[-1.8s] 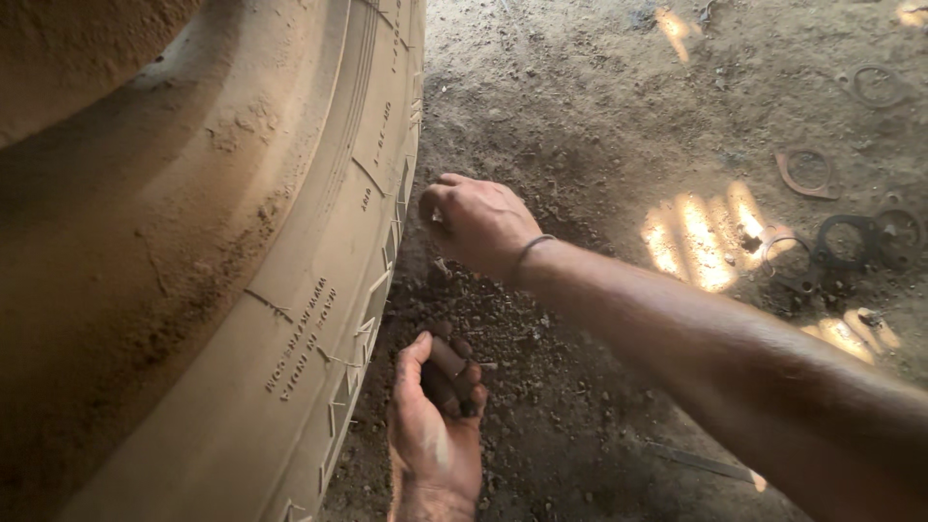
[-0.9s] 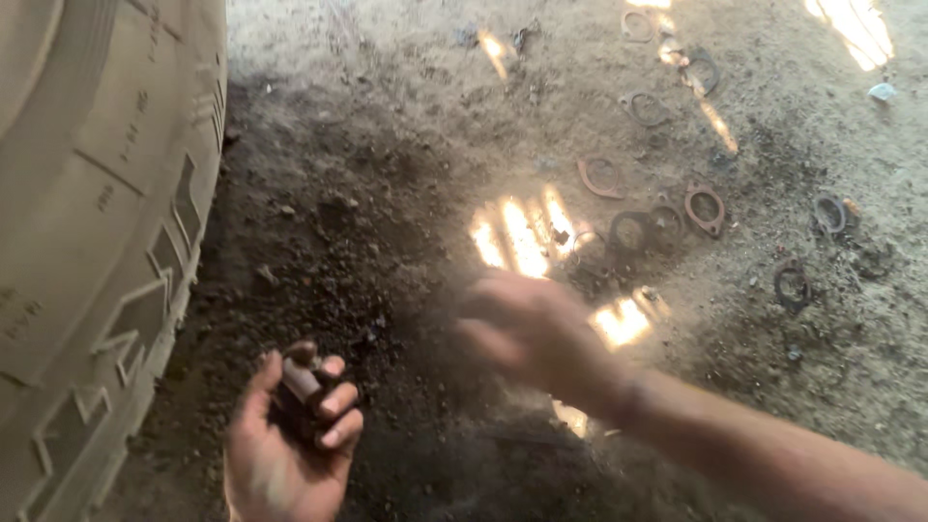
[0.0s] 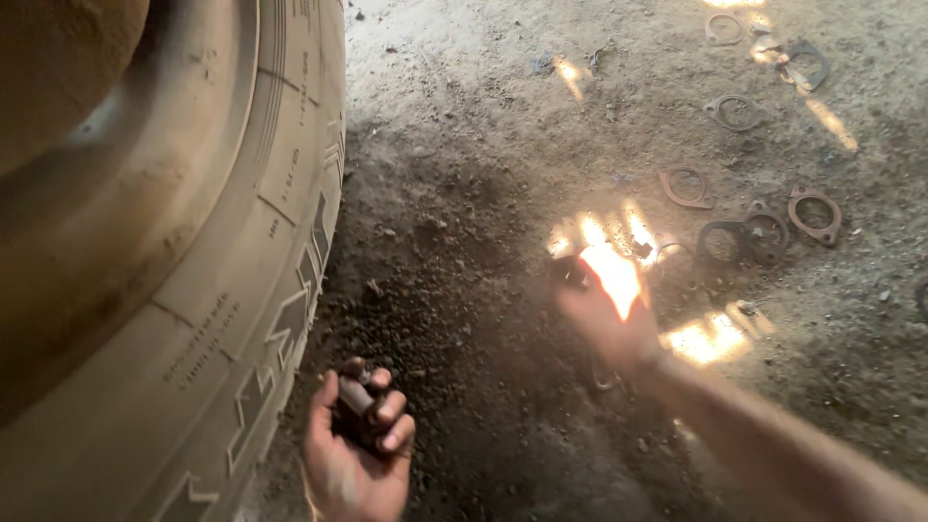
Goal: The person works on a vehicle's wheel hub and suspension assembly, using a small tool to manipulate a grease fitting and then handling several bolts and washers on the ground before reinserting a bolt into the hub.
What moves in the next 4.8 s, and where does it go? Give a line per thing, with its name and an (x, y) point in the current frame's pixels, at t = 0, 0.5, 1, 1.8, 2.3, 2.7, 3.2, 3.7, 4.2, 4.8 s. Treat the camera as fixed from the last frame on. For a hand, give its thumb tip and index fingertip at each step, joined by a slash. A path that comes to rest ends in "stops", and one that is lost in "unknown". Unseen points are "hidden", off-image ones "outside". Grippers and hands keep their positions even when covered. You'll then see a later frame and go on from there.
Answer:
bunch of bolts, metal sleeves and washers: (358, 406) (351, 391) (350, 388) (468, 387) (526, 399) (556, 403) (545, 403) (544, 403) (545, 401) (555, 409)
flat metal blade: (566, 271) (432, 291) (398, 273) (374, 295) (358, 309) (410, 507) (417, 264) (432, 286) hidden hidden
left hand: (327, 376)/(355, 369) (318, 362)/(347, 354) (318, 361)/(346, 354) (454, 343)/(486, 352) (524, 358)/(546, 376) (569, 370)/(575, 396) (549, 374)/(562, 387) (551, 369)/(555, 395) (554, 373)/(557, 396) (562, 378)/(569, 407)
right hand: (560, 290)/(565, 271) (463, 307)/(463, 309) (433, 289)/(441, 291) (486, 441)/(454, 381) (374, 311)/(357, 299) (424, 425)/(401, 418) (402, 256)/(412, 260) (410, 288)/(417, 285) (386, 422)/(375, 412) (423, 443)/(412, 422)

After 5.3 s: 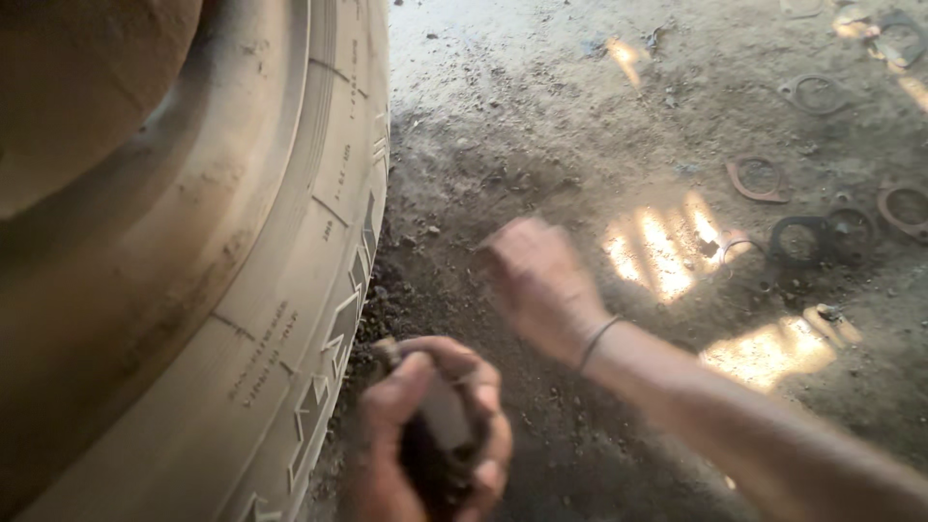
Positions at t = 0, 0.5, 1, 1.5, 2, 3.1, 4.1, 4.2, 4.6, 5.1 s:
bunch of bolts, metal sleeves and washers: (439, 421) (450, 408) (442, 409) (448, 411) (437, 407) (431, 425) (416, 412) stops
flat metal blade: (486, 254) (432, 262) (459, 227) (551, 248) (524, 289) hidden (508, 276) (501, 268) (466, 229) (457, 237)
left hand: (416, 362)/(459, 367) (422, 356)/(467, 362) (414, 355)/(455, 359) (420, 361)/(459, 365) (410, 356)/(445, 358) (397, 373)/(433, 368) (386, 368)/(421, 362) stops
right hand: (504, 285)/(507, 267) (466, 301)/(461, 302) (481, 269)/(480, 274) (564, 277)/(562, 280) (557, 320)/(557, 321) (490, 504)/(485, 489) (552, 295)/(552, 297) (480, 327)/(482, 326) (506, 285)/(495, 289) (478, 285)/(478, 285)

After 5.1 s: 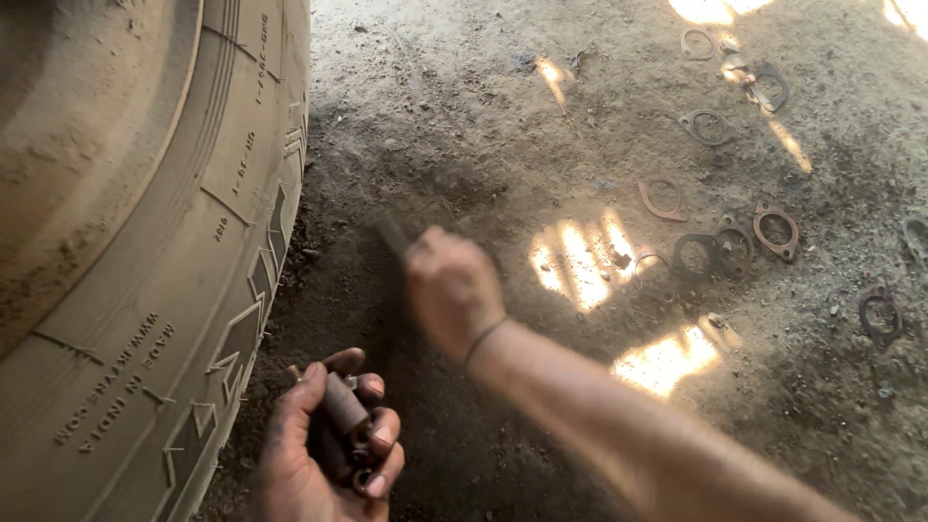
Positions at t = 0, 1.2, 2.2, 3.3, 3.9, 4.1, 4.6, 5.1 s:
bunch of bolts, metal sleeves and washers: (341, 421) (349, 418) (352, 414) (333, 417) (327, 422) (322, 423) (318, 421) (472, 427)
flat metal blade: (393, 236) (351, 329) (351, 328) (495, 230) (401, 193) (309, 259) (301, 253) (339, 365)
left hand: (308, 370)/(353, 364) (316, 370)/(357, 364) (317, 367)/(362, 362) (300, 373)/(340, 363) (294, 376)/(335, 368) (290, 373)/(332, 365) (284, 371)/(328, 363) (431, 361)/(467, 359)
right hand: (414, 287)/(414, 287) (399, 373)/(390, 355) (394, 373)/(391, 352) (490, 232)/(489, 219) (418, 227)/(417, 228) (342, 277)/(338, 277) (342, 270)/(340, 267) (392, 403)/(400, 387)

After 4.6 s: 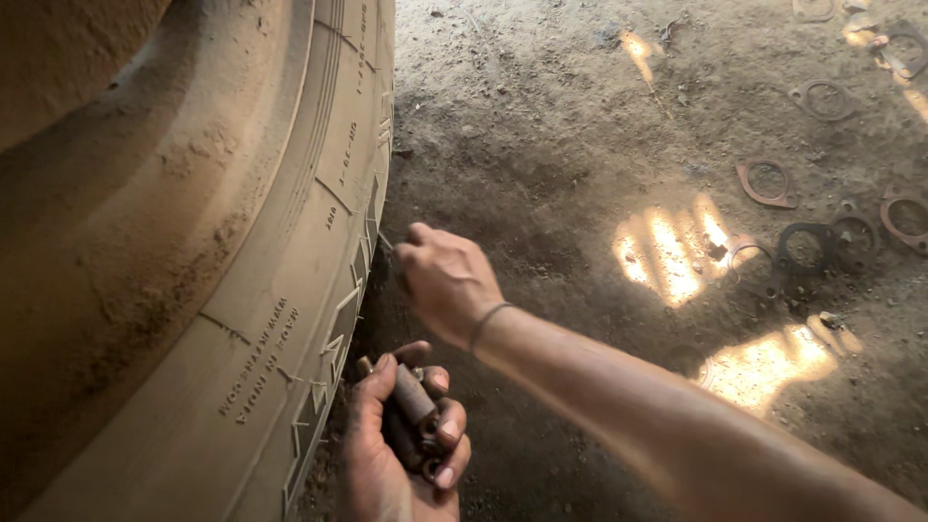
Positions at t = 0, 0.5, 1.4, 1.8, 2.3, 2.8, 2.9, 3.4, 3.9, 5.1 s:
bunch of bolts, metal sleeves and washers: (412, 410) (582, 432) (672, 442) (695, 465) (681, 468) (457, 434) (434, 433) (446, 448) (431, 484) outside
flat metal blade: (386, 244) (422, 354) (403, 389) (363, 424) (391, 348) (610, 313) (598, 330) (544, 412) (597, 436) (581, 387)
left hand: (380, 360)/(419, 353) (538, 360)/(573, 359) (653, 369)/(686, 378) (678, 386)/(714, 394) (661, 386)/(700, 392) (422, 378)/(466, 369) (402, 378)/(444, 369) (412, 393)/(453, 386) (397, 427)/(438, 413) (308, 488)/(365, 462)
right hand: (423, 260)/(422, 258) (474, 395)/(481, 379) (449, 403)/(437, 380) (380, 435)/(365, 434) (438, 381)/(430, 377) (580, 367)/(577, 352) (508, 441)/(501, 427) (574, 465)/(567, 445) (644, 491)/(641, 498) (582, 452)/(577, 450)

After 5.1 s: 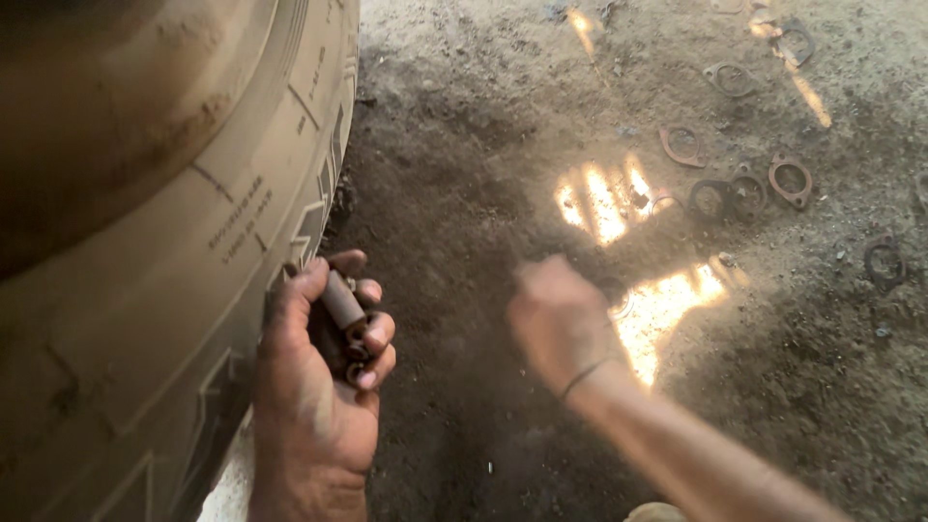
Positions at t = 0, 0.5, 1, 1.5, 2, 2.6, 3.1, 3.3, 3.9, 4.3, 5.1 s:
bunch of bolts, metal sleeves and washers: (341, 315) (355, 302) (372, 296) (390, 287) (369, 289) (390, 301) (409, 297) (433, 299) (408, 301) (396, 298) (391, 304)
flat metal blade: (519, 261) (554, 195) (516, 199) (560, 168) (566, 159) (585, 175) (629, 164) hidden hidden hidden (444, 325)
left hand: (311, 269)/(351, 268) (329, 258)/(364, 260) (348, 250)/(380, 253) (370, 247)/(398, 252) (352, 248)/(381, 253) (370, 248)/(402, 257) (392, 247)/(421, 256) (413, 251)/(442, 258) (386, 253)/(414, 259) (375, 255)/(403, 262) (369, 253)/(402, 258)
right hand: (519, 311)/(515, 309) (541, 209)/(544, 217) (511, 239)/(517, 244) (549, 160)/(550, 165) (539, 217)/(539, 214) (543, 241)/(554, 239) (664, 182)/(651, 178) (604, 240)/(601, 225) (474, 345)/(467, 336) (551, 250)/(553, 244) (485, 328)/(482, 309)

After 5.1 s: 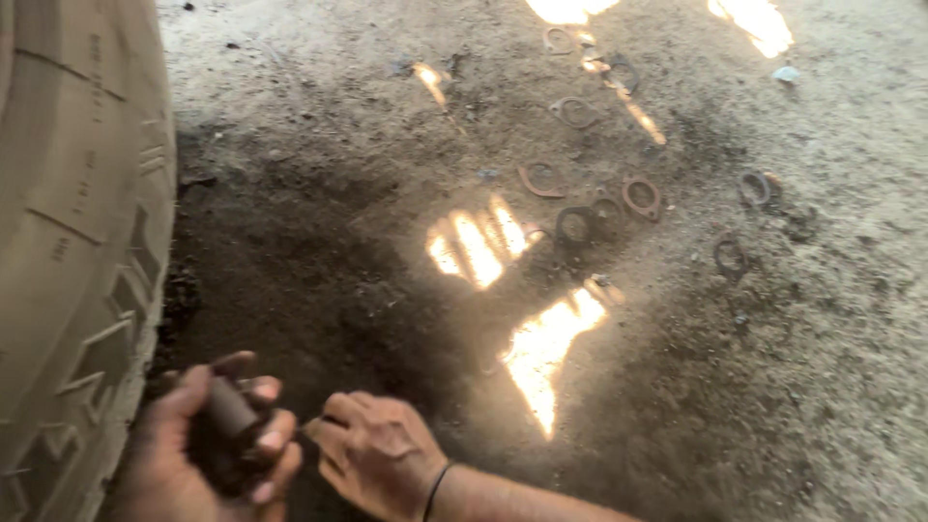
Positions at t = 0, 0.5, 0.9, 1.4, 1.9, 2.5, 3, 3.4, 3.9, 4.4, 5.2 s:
bunch of bolts, metal sleeves and washers: (229, 423) (270, 417) (327, 401) (350, 399) (344, 404) (316, 399) (296, 400) (313, 401) (339, 397) (336, 393) (356, 395)
flat metal blade: (304, 429) (555, 303) (539, 278) (549, 222) (582, 222) (711, 247) (723, 297) (757, 339) (611, 286) (681, 267) (855, 454)
black ring gasket: (574, 226) (574, 226) (574, 226) (574, 226) (622, 195) (713, 168) stops
left hand: (189, 371)/(241, 364) (237, 369)/(281, 367) (302, 362)/(334, 359) (328, 366)/(357, 364) (320, 366)/(351, 367) (296, 356)/(333, 352) (277, 368)/(314, 361) (290, 366)/(331, 361) (319, 356)/(350, 361) (309, 354)/(340, 356) (332, 348)/(359, 353)
right hand: (356, 418)/(348, 399) (572, 321)/(568, 324) (573, 288)/(556, 288) (561, 215)/(560, 210) (604, 213)/(600, 206) (700, 249)/(693, 250) (720, 302)/(721, 294) (753, 341)/(757, 334) (643, 296)/(642, 297) (662, 264)/(658, 263) (801, 445)/(810, 432)

